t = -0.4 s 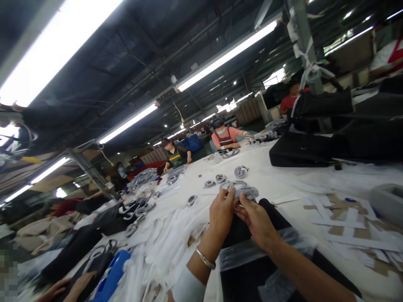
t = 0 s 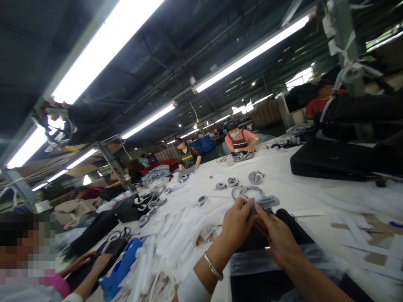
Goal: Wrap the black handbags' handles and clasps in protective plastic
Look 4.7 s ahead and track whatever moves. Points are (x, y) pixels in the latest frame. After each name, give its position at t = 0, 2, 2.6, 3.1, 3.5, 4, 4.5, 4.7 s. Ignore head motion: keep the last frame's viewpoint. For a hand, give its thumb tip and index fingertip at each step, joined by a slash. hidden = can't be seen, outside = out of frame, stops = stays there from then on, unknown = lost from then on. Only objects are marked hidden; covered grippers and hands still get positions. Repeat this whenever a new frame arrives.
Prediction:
coiled plastic-wrapped strap: (263, 204) (257, 213) (256, 210) (258, 213) (263, 215) (262, 216) stops
white and brown paper strip: hidden hidden (265, 222) (253, 213) (251, 214) (252, 216) (252, 221) (252, 222)
left hand: (255, 215)/(255, 198) (249, 217)/(248, 209) (247, 210)/(250, 205) (249, 216)/(251, 208) (254, 224)/(257, 214) (253, 225)/(255, 216) (256, 227)/(253, 216) (254, 226)/(251, 215)

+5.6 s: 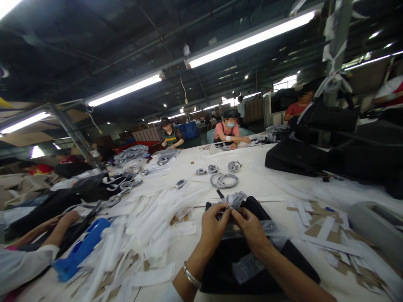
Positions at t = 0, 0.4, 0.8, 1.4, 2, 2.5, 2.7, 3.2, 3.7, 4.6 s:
coiled plastic-wrapped strap: (235, 201) (235, 201) (234, 201) (236, 202) (228, 202) (224, 202) (223, 201) (223, 199) (235, 199) (238, 204)
white and brown paper strip: (228, 207) (228, 207) (228, 209) (229, 207) (222, 211) (220, 208) (217, 207) (217, 204) (230, 204) (234, 211)
piece of clear tape: hidden hidden hidden hidden hidden hidden hidden outside (358, 251) (230, 209)
left hand: (230, 210)/(230, 205) (227, 210)/(230, 206) (226, 213)/(232, 211) (228, 215)/(232, 208) (231, 215)/(226, 204) (230, 208)/(223, 200) (227, 208)/(220, 199) (227, 204)/(221, 197) (228, 205)/(225, 198) (230, 216)/(229, 204)
right hand: (232, 209)/(230, 210) (231, 209)/(229, 210) (231, 209)/(231, 211) (232, 210)/(229, 208) (240, 216)/(235, 213) outside outside outside unknown

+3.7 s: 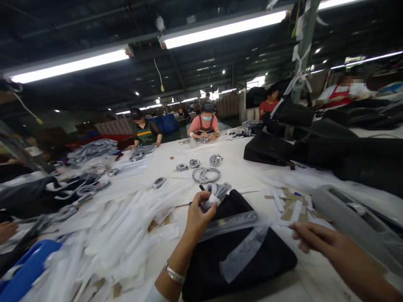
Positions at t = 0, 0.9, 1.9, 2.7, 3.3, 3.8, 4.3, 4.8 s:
coiled plastic-wrapped strap: (218, 194) (221, 198) (218, 199) (211, 181) (202, 184) stops
white and brown paper strip: (213, 200) (218, 206) (215, 207) (206, 182) (201, 179) stops
piece of clear tape: (328, 233) (217, 208) hidden hidden hidden hidden hidden hidden
left hand: (215, 204)/(211, 197) (216, 215)/(215, 203) (216, 214)/(213, 198) (205, 177)/(205, 174) (204, 245)/(207, 223) (221, 263)/(224, 237) (241, 276)/(238, 242) (234, 279)/(230, 248)

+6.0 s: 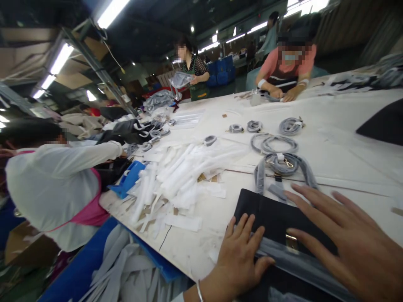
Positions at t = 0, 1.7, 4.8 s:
left hand: (271, 262)/(264, 227) (220, 154)/(217, 146) (274, 175)/(274, 159)
right hand: (296, 236)/(288, 200) (257, 187)/(252, 173) unknown

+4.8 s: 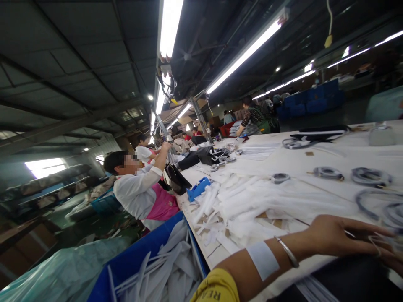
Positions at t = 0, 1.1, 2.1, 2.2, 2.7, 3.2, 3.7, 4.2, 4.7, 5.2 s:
black handbag: (340, 284) (340, 284) outside outside outside outside outside stops
small brown cardboard piece: hidden (304, 210) (323, 242) stops
left hand: (385, 254)/(390, 231) (315, 210)/(311, 195) (322, 279)/(330, 261) (312, 285)/(316, 263) outside outside unknown

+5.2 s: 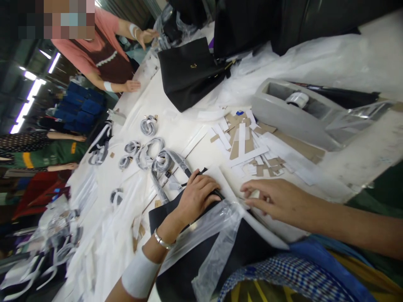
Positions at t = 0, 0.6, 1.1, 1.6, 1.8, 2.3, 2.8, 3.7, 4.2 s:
white foam sheet: (242, 210) (252, 220) (248, 219) (247, 221) (247, 221) (242, 223) (238, 214) (249, 224) (265, 240)
left hand: (223, 199)/(221, 188) (224, 205)/(230, 189) (217, 209)/(216, 197) (203, 206)/(206, 206) (203, 206)/(206, 204) (198, 196)/(200, 194) (196, 198)/(198, 198) (208, 193)/(217, 188) (239, 270)/(228, 236)
right hand: (244, 206)/(243, 203) (278, 237)/(280, 248) (252, 228)/(254, 232) (237, 201)/(240, 200) (215, 199)/(217, 187) (222, 202)/(220, 199) (220, 196)/(224, 194) (251, 221)/(253, 215) (258, 233)/(254, 225)

